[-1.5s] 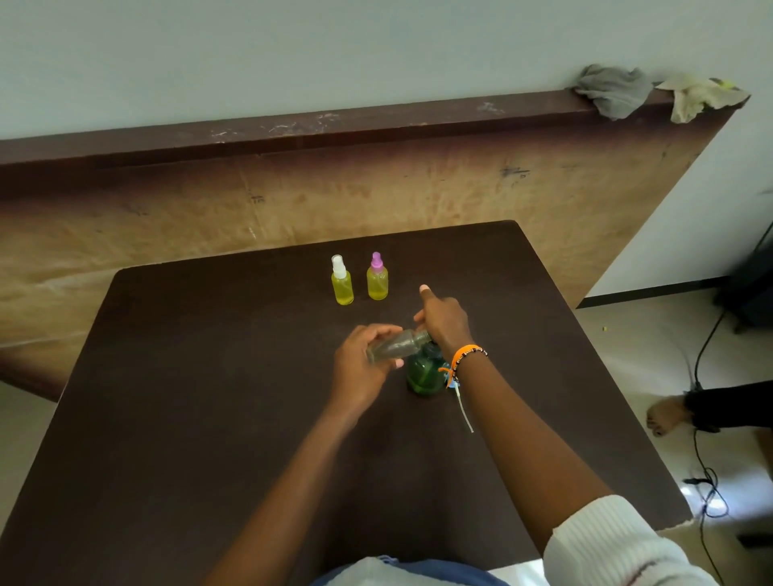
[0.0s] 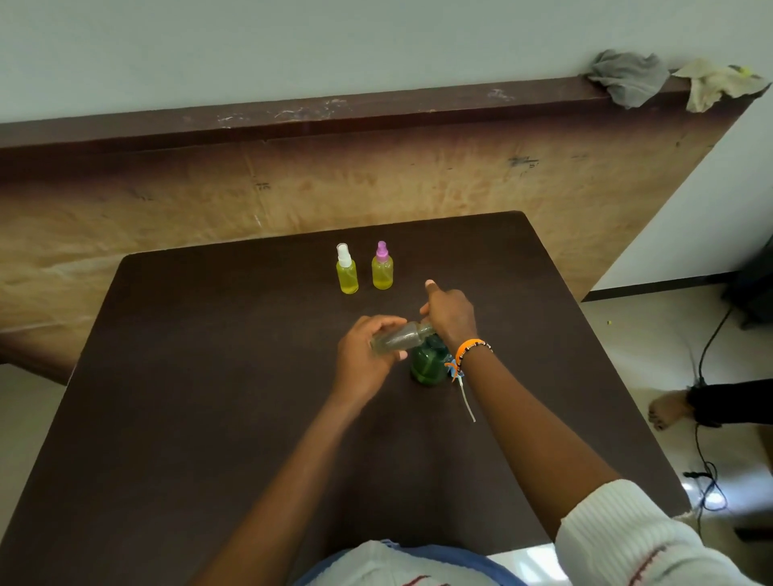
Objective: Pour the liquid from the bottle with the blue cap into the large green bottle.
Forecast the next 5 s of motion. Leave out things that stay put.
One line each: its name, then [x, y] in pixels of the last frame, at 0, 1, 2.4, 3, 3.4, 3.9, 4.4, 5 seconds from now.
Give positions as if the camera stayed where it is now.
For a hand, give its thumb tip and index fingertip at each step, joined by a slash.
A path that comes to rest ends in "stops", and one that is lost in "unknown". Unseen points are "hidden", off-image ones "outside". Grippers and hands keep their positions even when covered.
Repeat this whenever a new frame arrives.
right hand: [428, 279]/[418, 311] [418, 286]/[412, 318] [426, 289]/[423, 306] [421, 295]/[413, 314] [414, 296]/[410, 318] [418, 295]/[411, 317] stops

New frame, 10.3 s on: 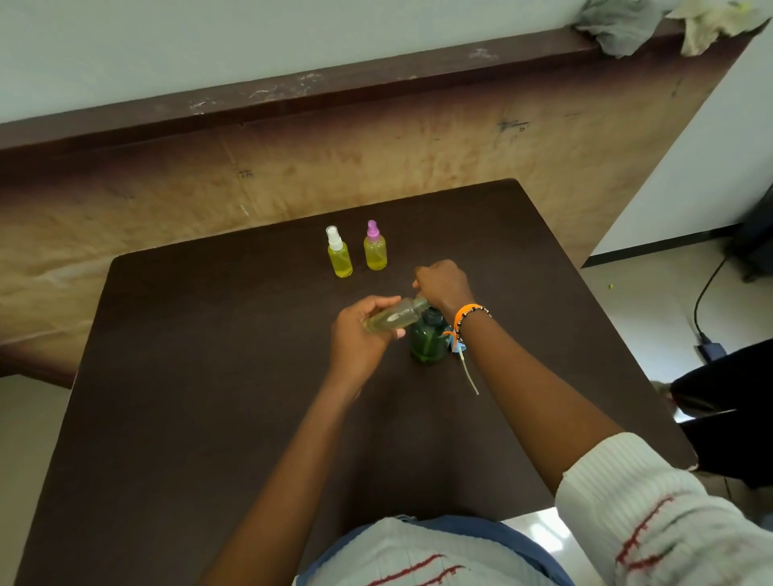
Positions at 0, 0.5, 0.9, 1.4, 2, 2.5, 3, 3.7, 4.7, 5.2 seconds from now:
right hand: [416, 276]/[413, 289] [423, 266]/[419, 281] [413, 272]/[406, 293] [413, 257]/[407, 295] [413, 257]/[407, 293] [412, 266]/[411, 289] [420, 270]/[416, 283] [423, 274]/[414, 287] [417, 275]/[414, 288] [415, 274]/[408, 293]

